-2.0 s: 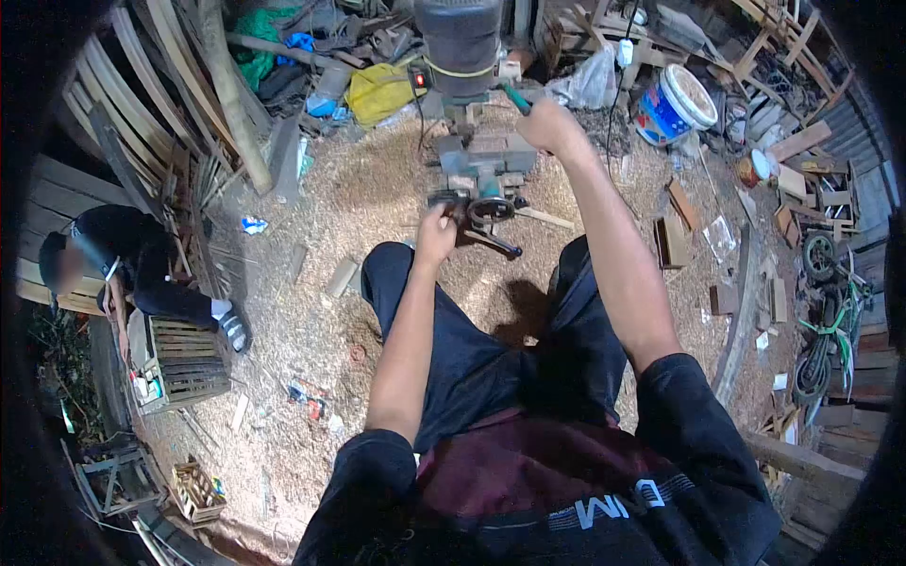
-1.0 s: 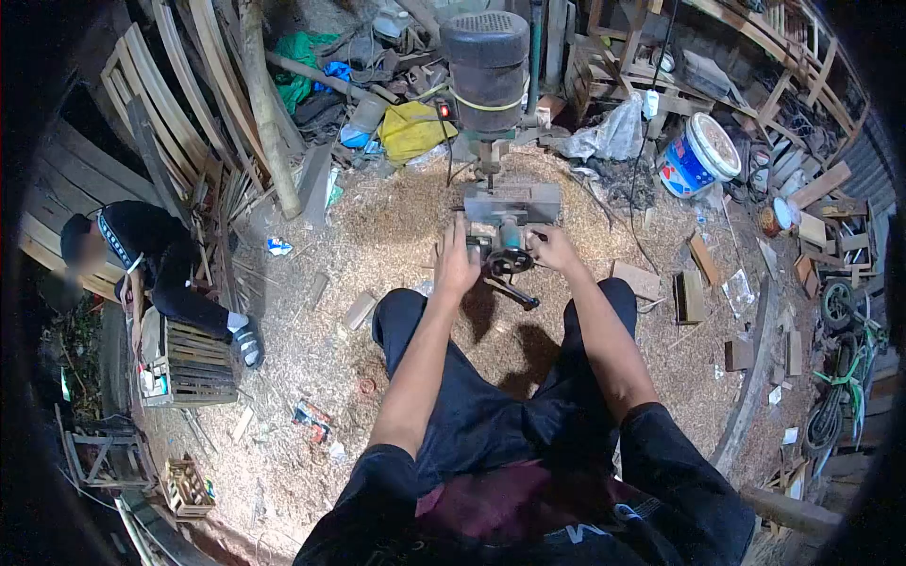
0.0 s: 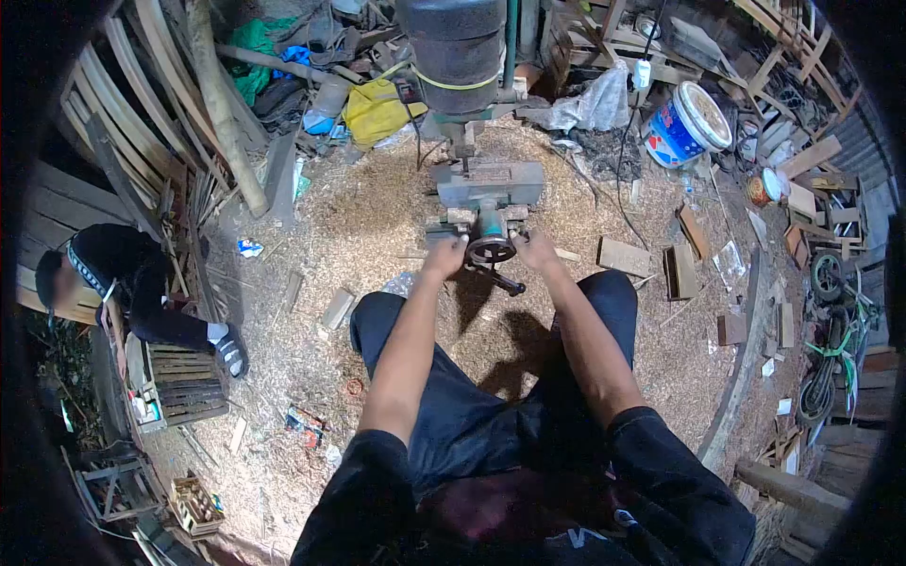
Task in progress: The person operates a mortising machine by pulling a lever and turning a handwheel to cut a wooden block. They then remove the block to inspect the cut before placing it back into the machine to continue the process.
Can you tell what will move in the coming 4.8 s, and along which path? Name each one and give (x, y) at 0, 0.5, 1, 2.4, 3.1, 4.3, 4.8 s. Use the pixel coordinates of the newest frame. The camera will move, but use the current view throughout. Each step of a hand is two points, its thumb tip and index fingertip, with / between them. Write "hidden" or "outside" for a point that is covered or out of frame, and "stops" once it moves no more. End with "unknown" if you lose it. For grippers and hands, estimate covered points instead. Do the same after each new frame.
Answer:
pale flat wooden stick: (561, 253) (561, 253) (556, 248) (592, 156) (520, 171) (504, 183) (519, 182)
black spoked handwheel: (490, 250) (497, 249) (502, 243) (507, 264) (492, 244) stops
left hand: (467, 238)/(462, 246) (483, 225)/(478, 234) (488, 222)/(491, 211) (495, 256)/(488, 224) (499, 248)/(496, 234) stops
right hand: (513, 236)/(525, 241) (516, 228)/(507, 244) (533, 246)/(536, 251) (580, 165)/(585, 161) (525, 164)/(523, 168) (502, 180)/(506, 173) (519, 176)/(521, 176)

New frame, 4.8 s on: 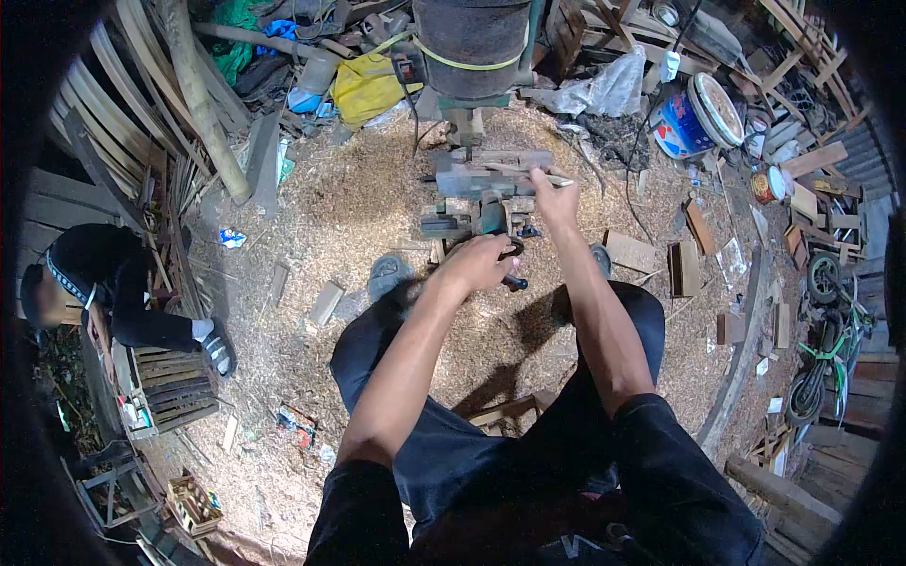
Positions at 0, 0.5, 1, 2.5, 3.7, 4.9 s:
pale flat wooden stick: (532, 177) (540, 174) (513, 195) (431, 172) (420, 299) (387, 146)
left hand: (514, 263)/(506, 244) (506, 255)/(499, 237) (480, 197)/(480, 167) (477, 177)/(470, 148) (529, 272)/(476, 182) (459, 176)/(457, 173)
right hand: (533, 171)/(535, 171) (538, 169)/(542, 166) (495, 201)/(504, 181) (533, 156)/(520, 147) (514, 195)/(476, 190) (486, 197)/(476, 183)

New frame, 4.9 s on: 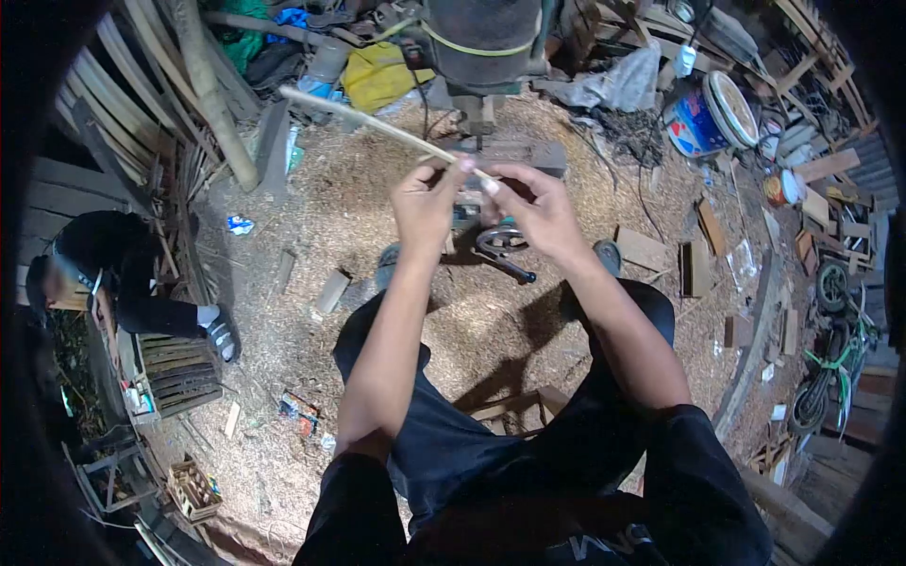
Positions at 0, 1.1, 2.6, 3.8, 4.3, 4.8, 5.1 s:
pale flat wooden stick: (394, 132) (495, 192) (537, 157) (552, 158) (555, 163) (498, 173) (512, 166)
left hand: (467, 163)/(465, 161) (492, 187)/(488, 176) (451, 176)/(452, 170) (469, 185)/(468, 178) (473, 181)/(469, 176) (466, 184)/(463, 179) (460, 183)/(461, 177)
right hand: (494, 185)/(485, 172) (507, 184)/(509, 153) (555, 157)/(560, 157) (563, 166)/(569, 172) (569, 161)/(572, 166) (506, 192)/(510, 185) (526, 172)/(528, 166)

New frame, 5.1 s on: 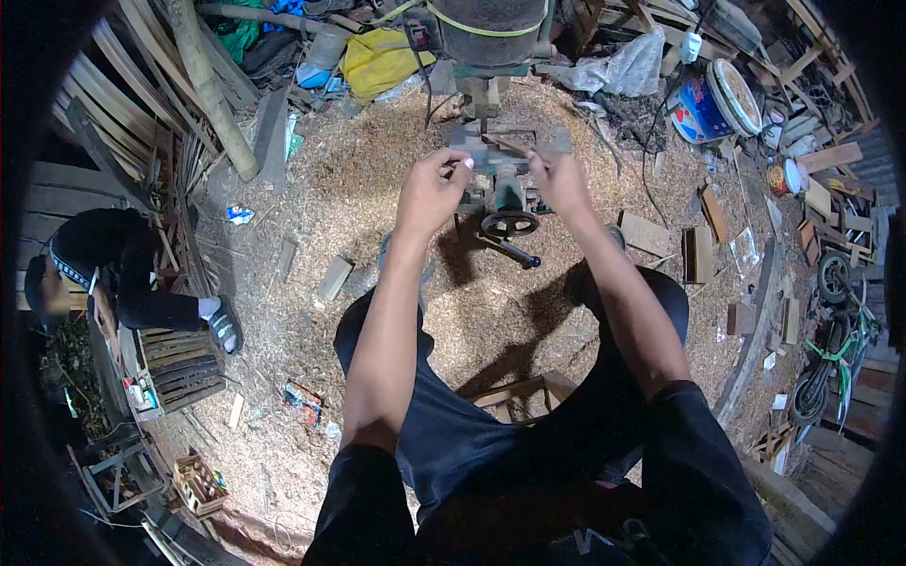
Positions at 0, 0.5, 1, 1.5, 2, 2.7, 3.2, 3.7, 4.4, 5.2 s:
pale flat wooden stick: (518, 149) (531, 142) (548, 146) (553, 144) (556, 144) (544, 144) (547, 141) (556, 139) (545, 146) (525, 152)
left hand: (467, 165)/(468, 159) (478, 166)/(475, 161) (477, 169)/(471, 161) (478, 170)/(474, 164) (482, 171)/(476, 166) (479, 169)/(475, 164) (480, 169)/(475, 162) (487, 170)/(483, 162) (491, 174)/(488, 167) (480, 167)/(474, 161)
right hand: (533, 154)/(534, 148) (544, 159)/(545, 153) (565, 148)/(570, 141) (574, 150)/(575, 150) (563, 148)/(567, 149) (552, 156)/(557, 154) (559, 151)/(564, 149) (568, 150)/(569, 146) (552, 165)/(558, 161) (549, 154)/(544, 163)

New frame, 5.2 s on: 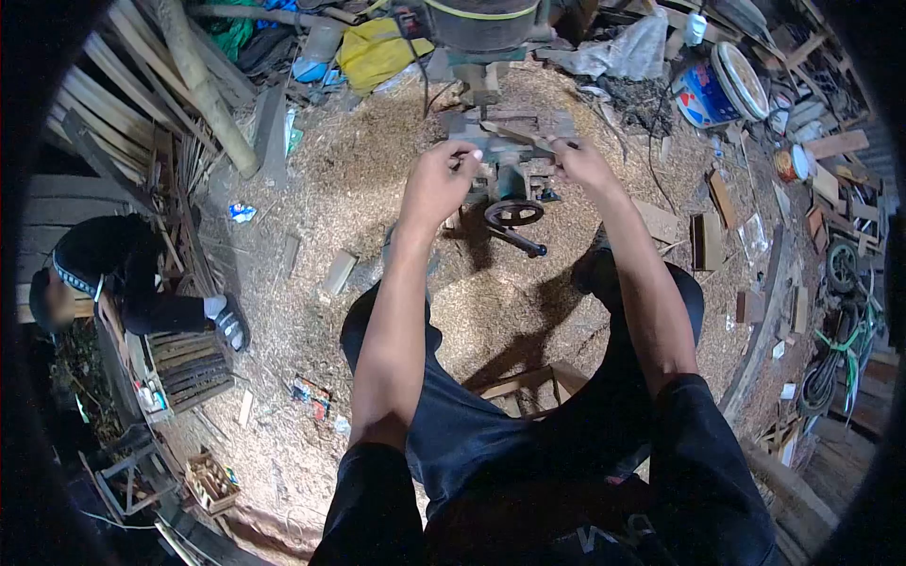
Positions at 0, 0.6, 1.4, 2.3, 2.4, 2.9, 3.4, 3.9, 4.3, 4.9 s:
pale flat wooden stick: (527, 139) (508, 145) (497, 148) (544, 138) (555, 135) (577, 124) (575, 134) (533, 147) (498, 131) (528, 136)
green machine lever: (544, 8) (544, 8) (544, 8) (544, 8) (544, 8) outside outside outside stops
dark grey machine motor head: (481, 18) (481, 18) (481, 18) outside outside outside outside outside stops
left hand: (479, 156)/(473, 151) (480, 161)/(475, 155) (481, 161)/(477, 156) outside outside outside outside (494, 23)/outside (498, 250)/(491, 238) (519, 223)/(511, 206)
right hand: (552, 141)/(547, 150) (521, 180)/(528, 166) (509, 199)/(518, 172) (559, 185)/(567, 175) (571, 185)/(576, 176) (578, 167)/(583, 164) (577, 173)/(591, 170) (552, 184)/(554, 176) (506, 152)/(511, 150) (552, 160)/(546, 153)

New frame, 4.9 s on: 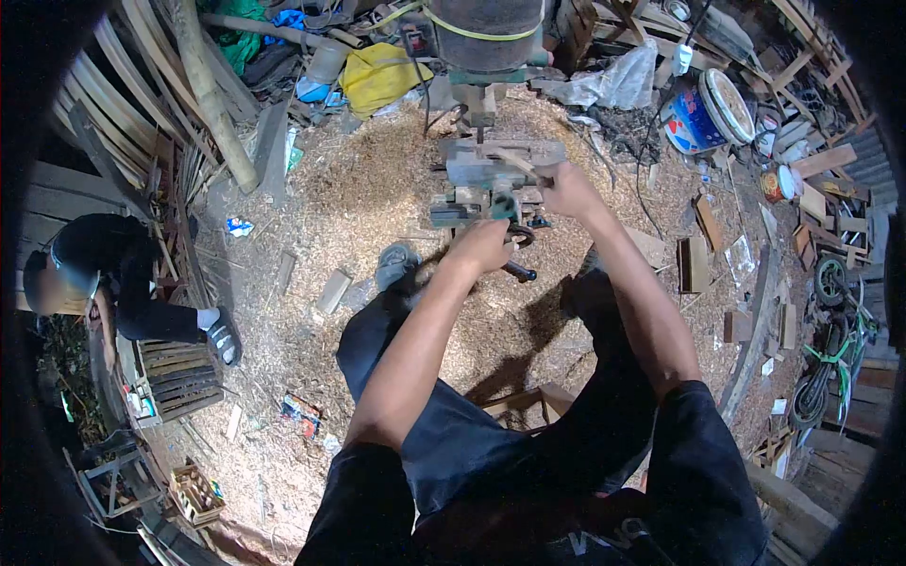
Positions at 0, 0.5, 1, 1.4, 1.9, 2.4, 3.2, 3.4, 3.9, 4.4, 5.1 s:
pale flat wooden stick: (521, 164) (544, 162) (550, 147) (566, 165) (573, 171) (550, 180) (524, 176) (577, 174) (566, 248) stops
left hand: (511, 247)/(503, 231) (530, 261)/(520, 246) (533, 263)/(527, 246) (533, 264)/(530, 242) (529, 261)/(528, 240) (525, 258)/(523, 239) (480, 254)/(479, 247) (500, 247)/(491, 228) (515, 220)/(493, 211) (517, 216)/(489, 216) (515, 217)/(494, 228)
right hand: (543, 187)/(537, 180) (561, 190)/(562, 183) (560, 197)/(563, 172) (569, 194)/(572, 189) (576, 193)/(577, 202) (553, 216)/(554, 211) (558, 219)/(555, 212) (597, 206)/(599, 199) (552, 216)/(566, 218) (535, 220)/(550, 230) (559, 203)/(546, 213)

